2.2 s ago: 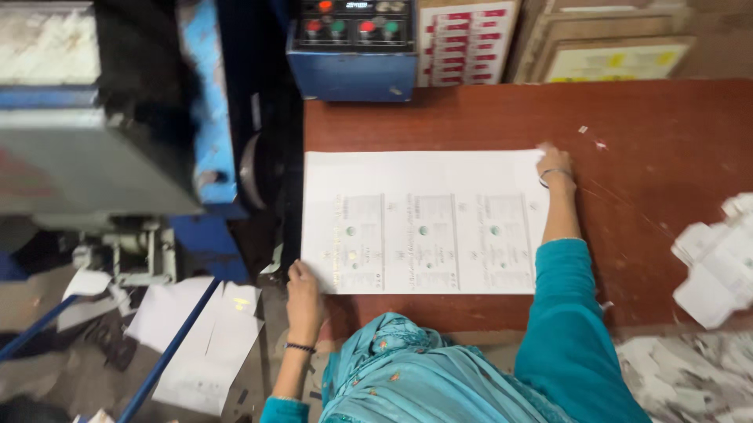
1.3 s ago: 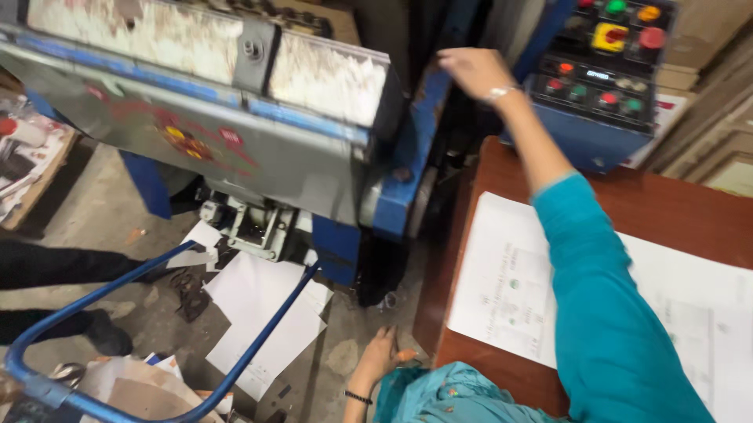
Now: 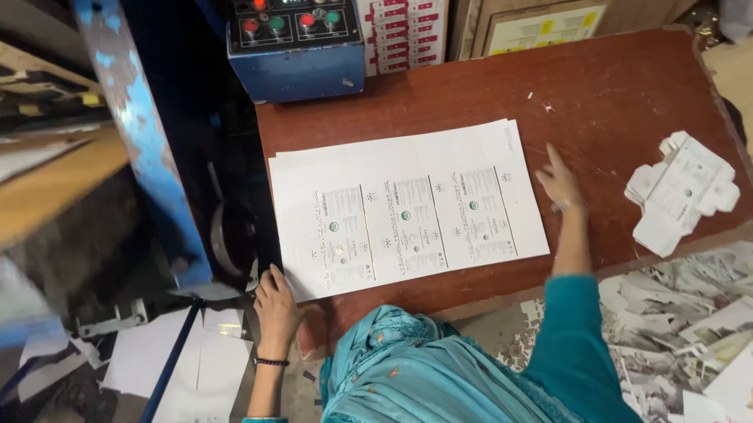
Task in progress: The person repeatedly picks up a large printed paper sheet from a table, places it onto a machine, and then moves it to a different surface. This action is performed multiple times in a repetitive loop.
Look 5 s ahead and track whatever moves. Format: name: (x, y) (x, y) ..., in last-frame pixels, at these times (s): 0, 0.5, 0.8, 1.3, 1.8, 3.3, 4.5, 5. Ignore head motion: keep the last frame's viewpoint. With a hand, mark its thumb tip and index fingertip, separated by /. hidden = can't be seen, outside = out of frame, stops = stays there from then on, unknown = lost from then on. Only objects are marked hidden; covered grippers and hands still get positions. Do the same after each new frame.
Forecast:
large printed paper sheet: hidden hidden hidden hidden outside (283, 251) (283, 251) hidden
large printed paper sheet: hidden hidden hidden hidden outside hidden (339, 200) (405, 204)
left hand: (312, 302)/(270, 264) (292, 295)/(274, 271) (305, 298)/(285, 265) (276, 325)/(258, 310) (163, 335)/(197, 303) (318, 295)/(288, 266) (226, 289)/(256, 267) (320, 295)/(272, 262)
right hand: (539, 175)/(552, 144) (487, 141)/(492, 118) (416, 157)/(406, 136) (71, 131)/(36, 97) (276, 156)/(246, 143) (422, 150)/(414, 124) (524, 149)/(510, 147) (533, 162)/(542, 134)

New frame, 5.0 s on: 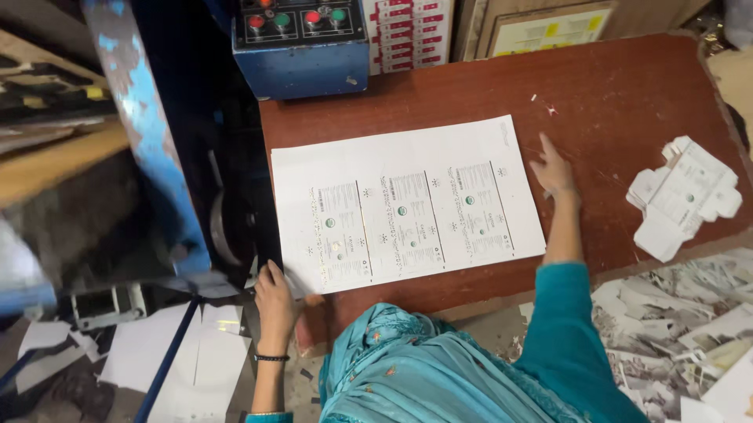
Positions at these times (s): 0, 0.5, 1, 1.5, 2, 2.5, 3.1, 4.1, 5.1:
large printed paper sheet: (402, 206) (398, 208) (388, 193) (388, 193) (388, 193) hidden hidden hidden hidden
large printed paper sheet: hidden hidden hidden outside (390, 196) (411, 203) (397, 198) (397, 198) hidden
large printed paper sheet: hidden hidden hidden hidden outside hidden hidden outside (400, 202)
left hand: (315, 295)/(268, 259) (289, 291)/(278, 272) (313, 295)/(273, 264) (258, 281)/(247, 269) (223, 279)/(259, 260) (317, 294)/(274, 256) (293, 282)/(277, 256) (217, 269)/(237, 257) (304, 292)/(270, 250)
right hand: (535, 167)/(546, 139) (495, 140)/(501, 120) (306, 65)/(300, 62) (47, 217)/(27, 223) (537, 185)/(515, 178) (544, 169)/(551, 144) (470, 144)/(480, 115) (75, 243)/(57, 253) (515, 141)/(517, 121)

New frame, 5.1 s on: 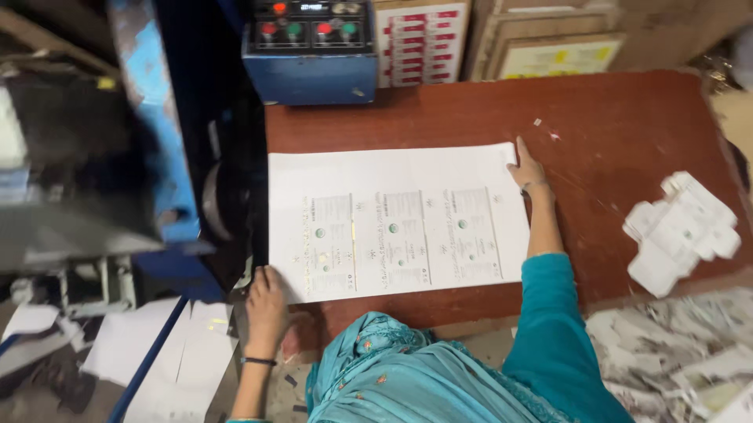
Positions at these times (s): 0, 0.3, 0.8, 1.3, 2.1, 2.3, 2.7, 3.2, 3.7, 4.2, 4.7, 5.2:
large printed paper sheet: (398, 221) (393, 220) (407, 208) (407, 208) hidden hidden hidden hidden hidden hidden hidden hidden
large printed paper sheet: hidden hidden hidden outside (388, 209) (405, 208) (389, 215) (385, 211) (385, 211) (385, 211) hidden hidden
large printed paper sheet: hidden hidden hidden hidden (18, 193) hidden hidden hidden outside (191, 211) (402, 209) (382, 205)
left hand: (296, 307)/(264, 263) (286, 297)/(269, 269) (295, 274)/(270, 250) (259, 291)/(254, 275) (295, 261)/(290, 254) (299, 288)/(264, 251) (281, 296)/(266, 262) (302, 291)/(284, 261) (252, 270)/(250, 261) (162, 299)/(187, 272) (302, 263)/(273, 245) (282, 287)/(268, 258)
right hand: (515, 164)/(518, 144) (499, 155)/(502, 139) (367, 122)/(359, 121) (11, 195)/outside (553, 235)/(541, 224) (548, 190)/(551, 169) (503, 151)/(501, 140) (394, 143)/(385, 137) (73, 141)/(45, 128) (381, 157)/(363, 151) (547, 206)/(548, 187) (494, 144)/(492, 131)

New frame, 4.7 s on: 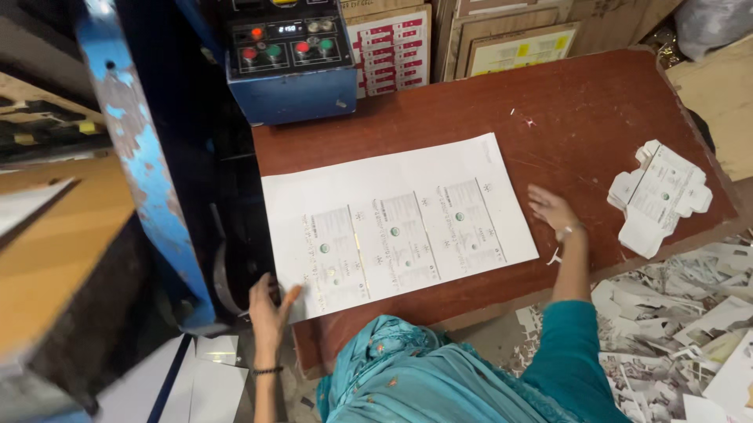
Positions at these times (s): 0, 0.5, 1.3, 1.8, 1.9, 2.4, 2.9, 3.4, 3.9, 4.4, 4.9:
large printed paper sheet: (394, 226) (373, 224) (234, 236) (234, 236) (234, 236) hidden hidden hidden hidden hidden hidden
large printed paper sheet: (26, 206) hidden hidden outside (91, 272) (398, 218) (391, 214) (379, 214) (379, 214) (379, 214) hidden
large printed paper sheet: hidden hidden hidden outside outside outside outside outside outside (101, 279) (391, 219)
left hand: (299, 289)/(267, 274) (281, 317)/(263, 289) (254, 279)/(253, 267) (194, 306)/(221, 285) (170, 330)/(197, 300) (309, 260)/(293, 260) (289, 310)/(270, 280) (308, 312)/(281, 277) (253, 294)/(241, 281) (164, 339)/(200, 310) (308, 269)/(282, 253)
right hand: (532, 204)/(531, 184) (474, 149)/(470, 136) (123, 68)/(114, 35) (143, 232)/(115, 242) (274, 175)/(233, 181) (541, 209)/(532, 198) (485, 137)/(480, 121) (411, 170)/(400, 147) (73, 154)/(39, 112) (264, 203)/(239, 200) (541, 211)/(533, 200)

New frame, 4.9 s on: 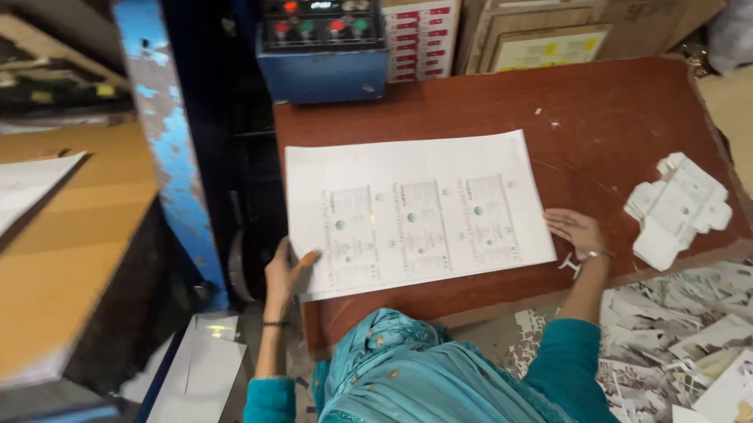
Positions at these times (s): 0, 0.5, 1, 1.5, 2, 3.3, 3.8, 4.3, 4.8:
large printed paper sheet: (414, 214) (413, 207) (403, 202) (403, 202) (403, 202) hidden hidden hidden hidden
large printed paper sheet: (29, 188) outside outside outside (221, 232) (409, 195) (409, 195) (409, 195) hidden
large printed paper sheet: hidden hidden hidden hidden outside hidden hidden outside (420, 198)
left hand: (319, 256)/(292, 237) (299, 291)/(284, 265) (321, 292)/(293, 258) (285, 287)/(273, 274) (199, 303)/(219, 280) (302, 282)/(287, 253) (302, 269)/(282, 249) (230, 279)/(237, 255) (308, 244)/(311, 234)
right hand: (556, 219)/(549, 206) (508, 140)/(502, 131) (423, 151)/(413, 128) (83, 121)/(41, 93) (378, 146)/(340, 146) (477, 147)/(483, 116) (227, 15)/outside (126, 203)/(122, 208) (568, 222)/(544, 206)

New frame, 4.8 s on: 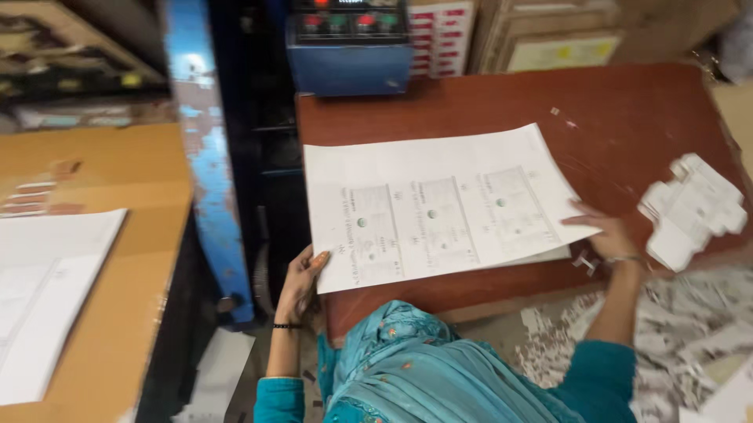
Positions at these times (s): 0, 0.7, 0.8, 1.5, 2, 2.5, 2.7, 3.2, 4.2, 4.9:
left hand: (326, 258)/(327, 247) (317, 291)/(303, 261) (316, 288)/(304, 261) (321, 282)/(309, 254) (342, 284)/(314, 252) (341, 222)/(310, 220) stops
right hand: (589, 238)/(564, 222) (527, 148)/(520, 137) (524, 159)/(526, 137) (610, 248)/(581, 225) (622, 240)/(592, 233) (519, 184)/(544, 170) (519, 184)/(545, 171) (521, 189)/(550, 175) (522, 186)/(530, 172) (527, 190)/(527, 179)

